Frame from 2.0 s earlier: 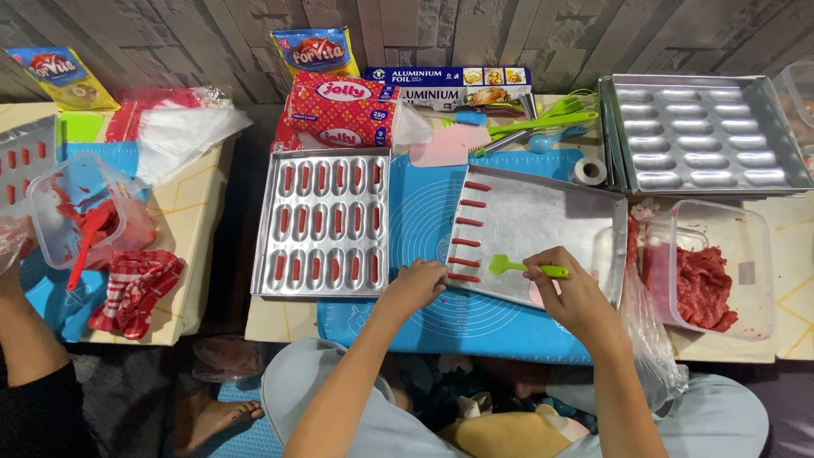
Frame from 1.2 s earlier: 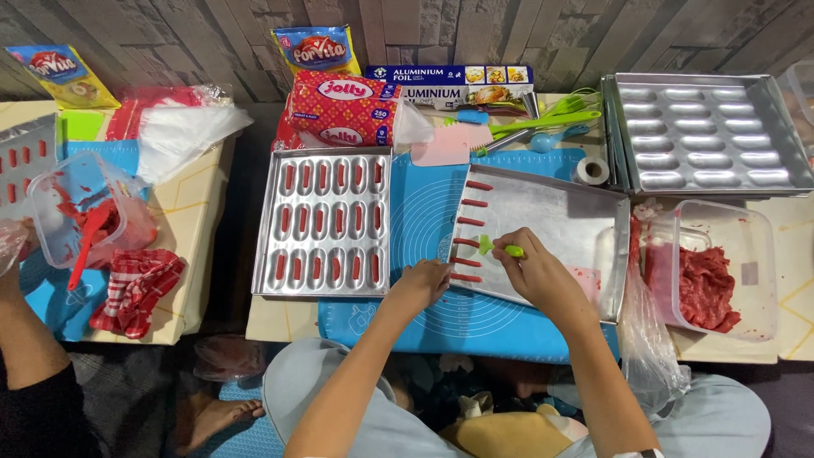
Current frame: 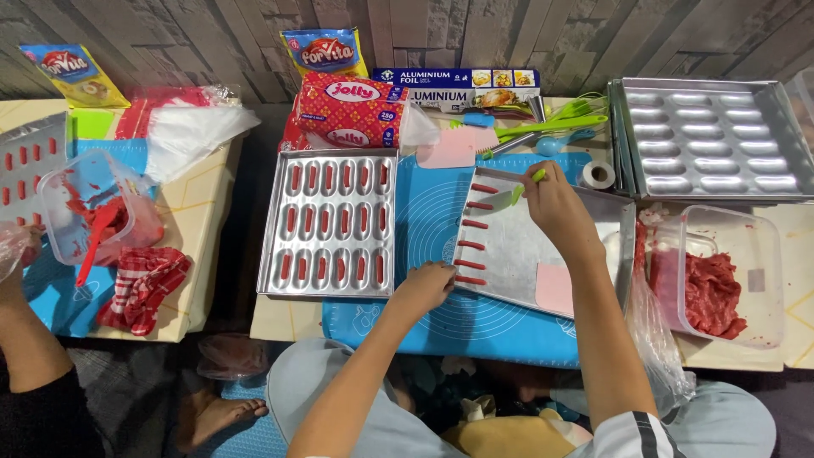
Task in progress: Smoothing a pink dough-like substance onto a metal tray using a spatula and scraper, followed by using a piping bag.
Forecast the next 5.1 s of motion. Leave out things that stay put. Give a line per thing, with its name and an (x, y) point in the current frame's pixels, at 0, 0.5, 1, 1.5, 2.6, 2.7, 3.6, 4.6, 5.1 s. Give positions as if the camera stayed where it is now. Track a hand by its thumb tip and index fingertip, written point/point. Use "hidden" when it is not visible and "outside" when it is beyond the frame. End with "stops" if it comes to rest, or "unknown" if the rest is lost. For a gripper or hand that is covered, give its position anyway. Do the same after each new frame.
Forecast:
green silicone spatula: (525, 186) (524, 189) (504, 270) (511, 281) (622, 262) (619, 262) (599, 259) stops
flat metal baking tray: (543, 244) (543, 244) (542, 243) (542, 243) (527, 245) stops
pink dough scraper: (556, 289) (556, 289) (556, 289) (556, 289) (556, 289) (556, 289) (556, 289) (542, 292) (538, 291)
clear piping bag with red dough: (651, 318) (651, 318) (651, 318) (651, 318) (651, 318) (651, 318) (714, 320) (559, 296) (530, 290)
left hand: (450, 290)/(450, 288) (448, 291)/(449, 290) (451, 288)/(448, 289) (452, 289)/(444, 291) (416, 266)/(438, 257) (422, 265)/(434, 253) (473, 339)/(496, 315) (477, 314)/(497, 277) (482, 328)/(513, 317)
right hand: (520, 179)/(533, 185) (521, 177)/(531, 185) (503, 271)/(507, 274) (510, 282)/(517, 286) (620, 273)/(619, 266) (614, 279)/(613, 270) (628, 345)/(622, 322) (540, 285)/(540, 280) (521, 316)/(541, 280)

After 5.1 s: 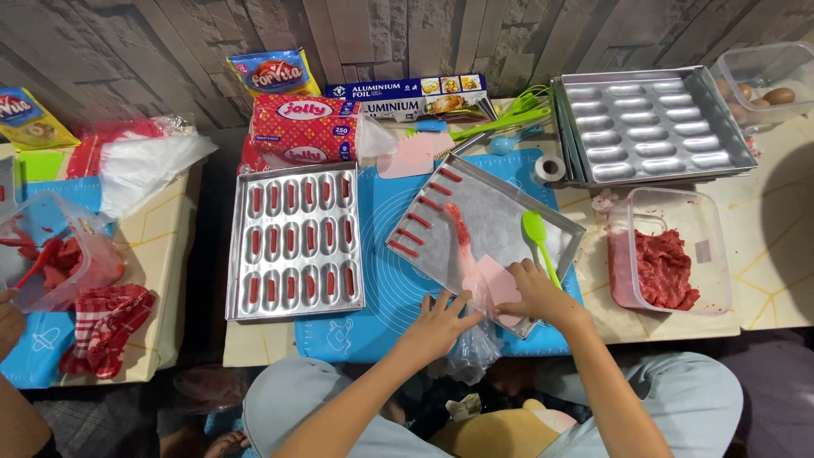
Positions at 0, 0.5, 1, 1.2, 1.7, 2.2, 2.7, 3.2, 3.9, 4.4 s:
pink dough scraper: (500, 285) (480, 256) (467, 272) (466, 270) (462, 268) (463, 267) (482, 264) (582, 250) (543, 258) (543, 258)
clear piping bag with red dough: (471, 282) (477, 283) (478, 288) (478, 295) (470, 309) (469, 319) (462, 314) (464, 295) (465, 282) (505, 288)
left hand: (454, 327)/(482, 313) (447, 312)/(478, 305) (483, 346)/(503, 326) (470, 350)/(491, 336) (477, 365)/(496, 331) (479, 383)/(503, 349) (501, 368)/(499, 370) (505, 355)/(495, 365) (438, 330)/(453, 295) (441, 311)/(446, 291)
right hand: (490, 311)/(507, 273) (509, 267)/(497, 260) (487, 294)/(474, 278) (487, 283)/(475, 274) (496, 280)/(470, 269) (496, 282)/(470, 268) (526, 275)/(497, 263) (534, 268)/(520, 261) (487, 221)/(492, 225) (494, 225)/(488, 236)

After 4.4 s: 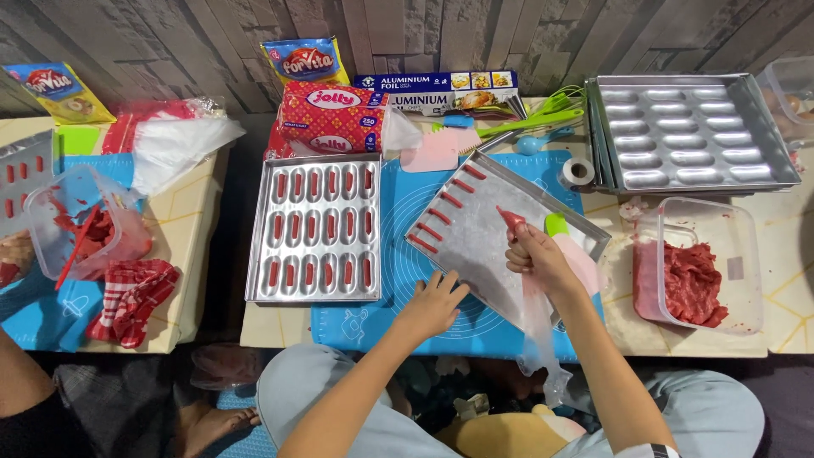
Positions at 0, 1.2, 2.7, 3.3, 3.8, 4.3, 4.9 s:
pink dough scraper: (575, 263) (575, 263) (575, 263) (559, 261) (531, 245) (467, 255) (469, 247)
clear piping bag with red dough: (534, 293) (520, 308) (468, 327) (410, 291) (401, 287) stops
left hand: (458, 310)/(464, 291) (409, 249)/(412, 237) (483, 305)/(481, 283) (426, 237)/(429, 240) (410, 228)/(413, 229) (411, 232)/(418, 225) (411, 229)/(421, 229)
right hand: (519, 226)/(512, 238) (509, 244)/(491, 254) (477, 293)/(472, 276) (563, 286)/(584, 238) (553, 247)/(547, 241) (495, 264)/(465, 261) (479, 243)/(475, 240)

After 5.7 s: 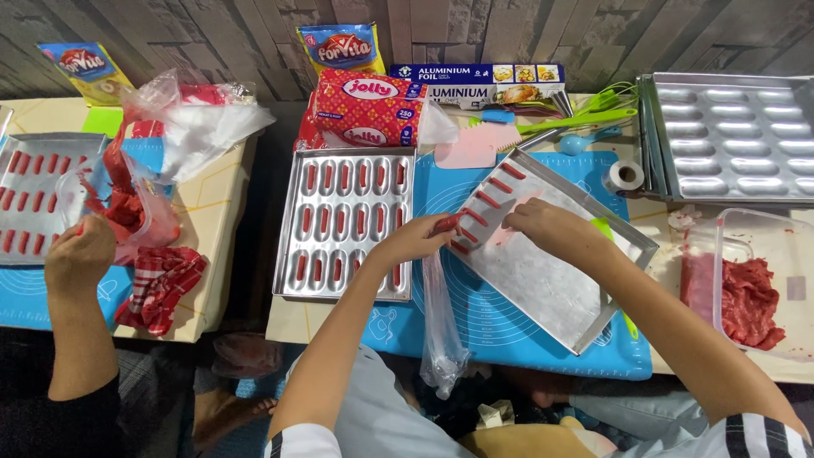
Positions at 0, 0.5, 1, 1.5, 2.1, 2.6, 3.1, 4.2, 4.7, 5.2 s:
pink dough scraper: (505, 234) (493, 234) (482, 234) (472, 234) (473, 239) (471, 239) hidden (806, 300) (743, 292) (688, 277)
left hand: (453, 235)/(460, 227) (455, 234)/(460, 230) (455, 237)/(461, 229) (451, 239)/(462, 234) (446, 245)/(454, 239) (448, 245)/(456, 239) (446, 250)/(452, 244) (449, 246)/(458, 240) (452, 248)/(459, 240) (467, 240)/(461, 256)
right hand: (517, 232)/(503, 231) (499, 220)/(485, 221) (502, 224)/(481, 222) (499, 231)/(477, 227) (499, 232)/(479, 230) (495, 235)/(475, 232) (497, 247)/(470, 241) (807, 256)/(811, 252) (753, 266)/(767, 283) (707, 259)/(698, 228)

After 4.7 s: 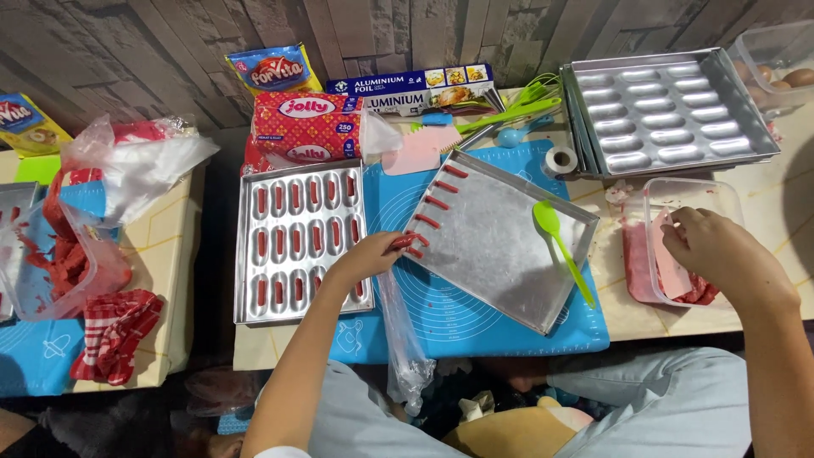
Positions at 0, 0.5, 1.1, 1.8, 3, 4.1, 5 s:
pink dough scraper: (670, 254) (625, 247) (595, 246) stops
clear piping bag with red dough: (397, 314) (399, 308) (457, 334) (534, 339) (505, 302) (493, 301) (493, 301)
left hand: (403, 253)/(411, 244) (414, 243)/(411, 259) (485, 320)/(477, 343) (405, 253)/(413, 247) (416, 272)/(405, 231) (414, 262)/(405, 231) (412, 262)/(405, 231)
right hand: (676, 229)/(690, 243) (640, 228)/(627, 200) (469, 298)/(446, 288) (529, 274)/(518, 280) (460, 279)/(475, 276) (452, 283)/(472, 281) (455, 285)/(472, 280)

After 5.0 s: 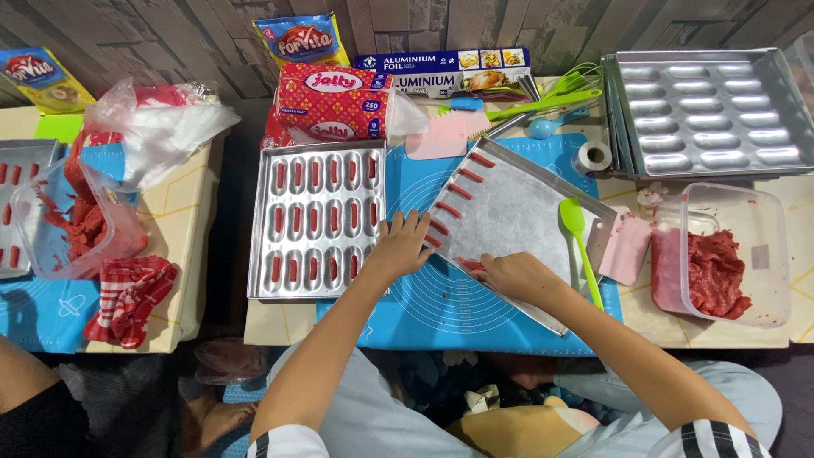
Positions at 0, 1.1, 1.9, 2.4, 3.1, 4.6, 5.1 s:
clear piping bag with red dough: (511, 295) (516, 298) (519, 300) (522, 301) (525, 303) (579, 308) (590, 308)
right hand: (473, 276)/(490, 272) (478, 279)/(492, 276) (486, 282)/(495, 280) (489, 283)/(497, 283) (496, 285)/(498, 281) (520, 259)/(520, 256) (532, 252)/(532, 248)

